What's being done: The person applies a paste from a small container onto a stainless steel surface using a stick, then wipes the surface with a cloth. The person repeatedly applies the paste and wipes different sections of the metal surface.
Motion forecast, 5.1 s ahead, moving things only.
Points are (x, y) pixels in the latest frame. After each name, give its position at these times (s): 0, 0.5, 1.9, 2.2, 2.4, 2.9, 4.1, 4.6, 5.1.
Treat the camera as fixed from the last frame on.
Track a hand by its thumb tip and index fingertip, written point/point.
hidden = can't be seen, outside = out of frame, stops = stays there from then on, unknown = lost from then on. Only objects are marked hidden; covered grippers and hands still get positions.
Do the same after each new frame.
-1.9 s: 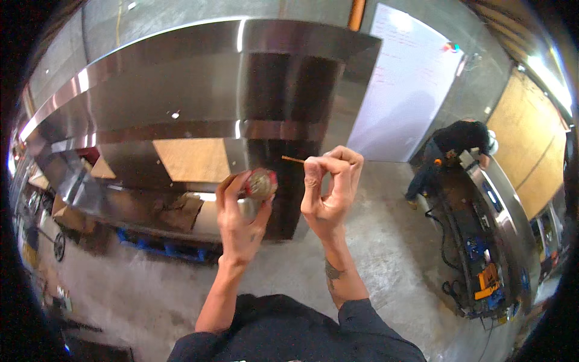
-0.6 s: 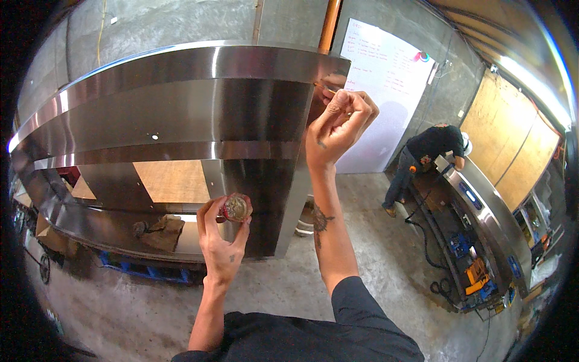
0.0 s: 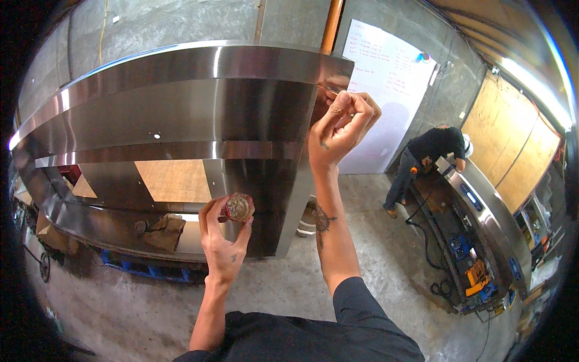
small red paste container: (239, 207) (240, 203) (238, 183) (233, 188) (229, 187) (229, 188) (234, 183) (233, 181) (225, 183)
thin applicator stick: (332, 91) (309, 124) (300, 147) (343, 100) (343, 93) (341, 91) (237, 181) (238, 180) (330, 99)
left hand: (244, 221)/(226, 197) (248, 217)/(228, 193) (240, 198)/(230, 167) (233, 202)/(225, 171) (230, 202)/(222, 170) (230, 203)/(221, 171) (235, 200)/(225, 167) (235, 197)/(225, 165) (227, 198)/(217, 170)
right hand: (335, 96)/(342, 96) (322, 131)/(327, 133) (309, 160)/(308, 160) (343, 111)/(348, 116) (344, 102)/(353, 108) (340, 99)/(352, 105) (244, 187)/(245, 182) (246, 187)/(246, 179) (332, 110)/(336, 116)

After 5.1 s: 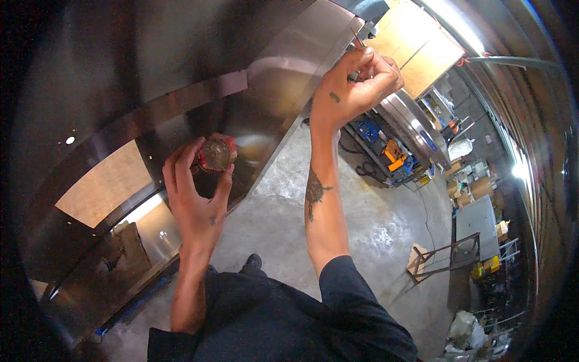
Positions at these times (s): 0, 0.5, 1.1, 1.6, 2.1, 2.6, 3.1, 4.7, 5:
small red paste container: (216, 153) (210, 157) (210, 157) (210, 156) (212, 155) (233, 166) (248, 176) (198, 194) (191, 183)
thin applicator stick: (358, 39) (359, 24) (360, 23) (361, 25) (363, 26) (252, 177) (260, 179) (267, 207) (256, 197)
right hand: (361, 50)/(366, 56) (361, 35)/(366, 43) (366, 34)/(367, 42) (365, 36)/(367, 43) (368, 36)/(369, 43) (259, 179)/(261, 172) (267, 186)/(269, 178) (272, 210)/(277, 208) (261, 200)/(264, 199)

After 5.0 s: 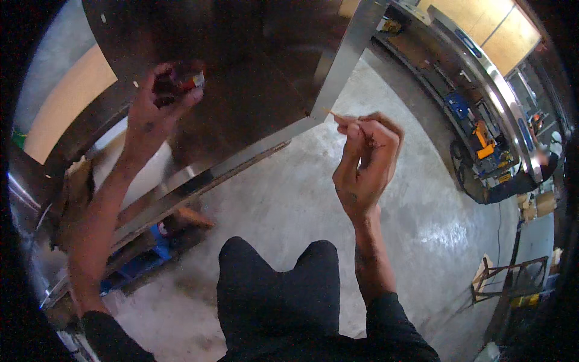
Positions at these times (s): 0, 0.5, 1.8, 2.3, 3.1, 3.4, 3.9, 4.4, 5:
small red paste container: (184, 81) (187, 62) (217, 63) (216, 64) (218, 63) (225, 70) (226, 89) (225, 79) (220, 76)
thin applicator stick: (333, 114) (314, 106) (318, 105) (316, 106) (318, 104) (315, 105) (240, 94) (336, 119) (326, 112)
left hand: (196, 95)/(174, 69) (207, 82)/(185, 56) (230, 87)/(209, 57) (227, 90)/(204, 57) (231, 89)/(205, 55) (235, 94)/(217, 55) (230, 107)/(226, 67) (229, 102)/(214, 59) (227, 102)/(214, 57)
right hand: (345, 126)/(355, 122) (325, 112)/(329, 105) (329, 113)/(326, 103) (326, 112)/(323, 103) (329, 112)/(327, 103) (324, 109)/(327, 105) (257, 98)/(253, 90) (344, 130)/(353, 127) (334, 121)/(339, 119)

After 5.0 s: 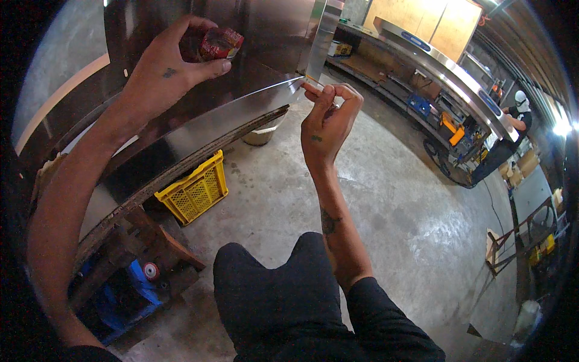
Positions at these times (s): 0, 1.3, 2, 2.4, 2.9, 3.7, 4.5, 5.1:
small red paste container: (220, 45) (221, 45) (219, 45) (220, 46) (224, 55) (209, 50) stops
thin applicator stick: (314, 82) (314, 83) (312, 84) (327, 87) (249, 53) (308, 91) (305, 85) (305, 85)
left hand: (225, 67)/(214, 31) (227, 67)/(213, 31) (225, 67)/(211, 32) (226, 68)/(212, 33) (232, 80)/(230, 33) (217, 73)/(209, 35) stops
right hand: (324, 87)/(327, 88) (323, 88)/(326, 90) (321, 89)/(324, 90) (335, 94)/(335, 95) (268, 56)/(268, 46) (317, 100)/(320, 102) (314, 96)/(317, 100) (314, 96)/(317, 99)

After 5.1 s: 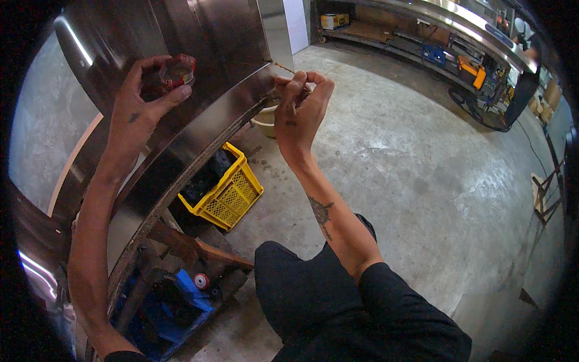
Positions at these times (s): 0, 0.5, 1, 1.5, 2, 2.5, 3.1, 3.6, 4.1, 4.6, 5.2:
thin applicator stick: (284, 68) (285, 67) (269, 57) (186, 69) (293, 67) (288, 67) (287, 68) (286, 68) (305, 68) (203, 65) (258, 47)
left hand: (186, 91)/(169, 60) (187, 89)/(170, 60) (188, 95)/(172, 61) (193, 100)/(182, 61) (185, 91)/(168, 64) (186, 87)/(168, 60) (186, 87)/(169, 61) (186, 88)/(169, 60) (185, 88)/(168, 59) (194, 98)/(181, 58) (189, 93)/(174, 59)
right hand: (296, 75)/(302, 77) (296, 75)/(303, 76) (285, 67)/(292, 67) (206, 72)/(199, 64) (304, 70)/(307, 74) (302, 73)/(303, 76) (299, 73)/(306, 76) (299, 73)/(305, 76) (318, 72)/(314, 75) (222, 69)/(219, 54) (278, 52)/(287, 46)

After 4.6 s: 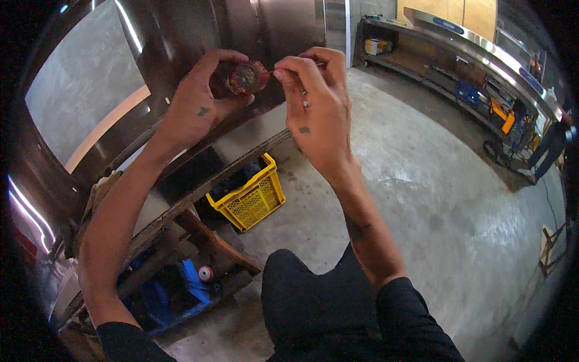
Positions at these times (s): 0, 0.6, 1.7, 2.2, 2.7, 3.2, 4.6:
small red paste container: (246, 78) (242, 74) (238, 74) (239, 74) (239, 74) (248, 80) (235, 71)
thin applicator stick: (268, 72) (318, 67) (342, 93) (342, 93) (347, 95) (266, 81) (345, 96)
left hand: (251, 101)/(245, 60) (245, 94)/(236, 59) (242, 92)/(234, 58) (243, 93)/(235, 59) (242, 92)/(234, 58) (249, 102)/(244, 61) (240, 88)/(227, 60)
right hand: (284, 80)/(284, 66) (336, 76)/(344, 72) (353, 100)/(356, 102) (355, 101)/(353, 103) (357, 103)/(360, 105) (278, 88)/(281, 78) (358, 102)/(356, 104)

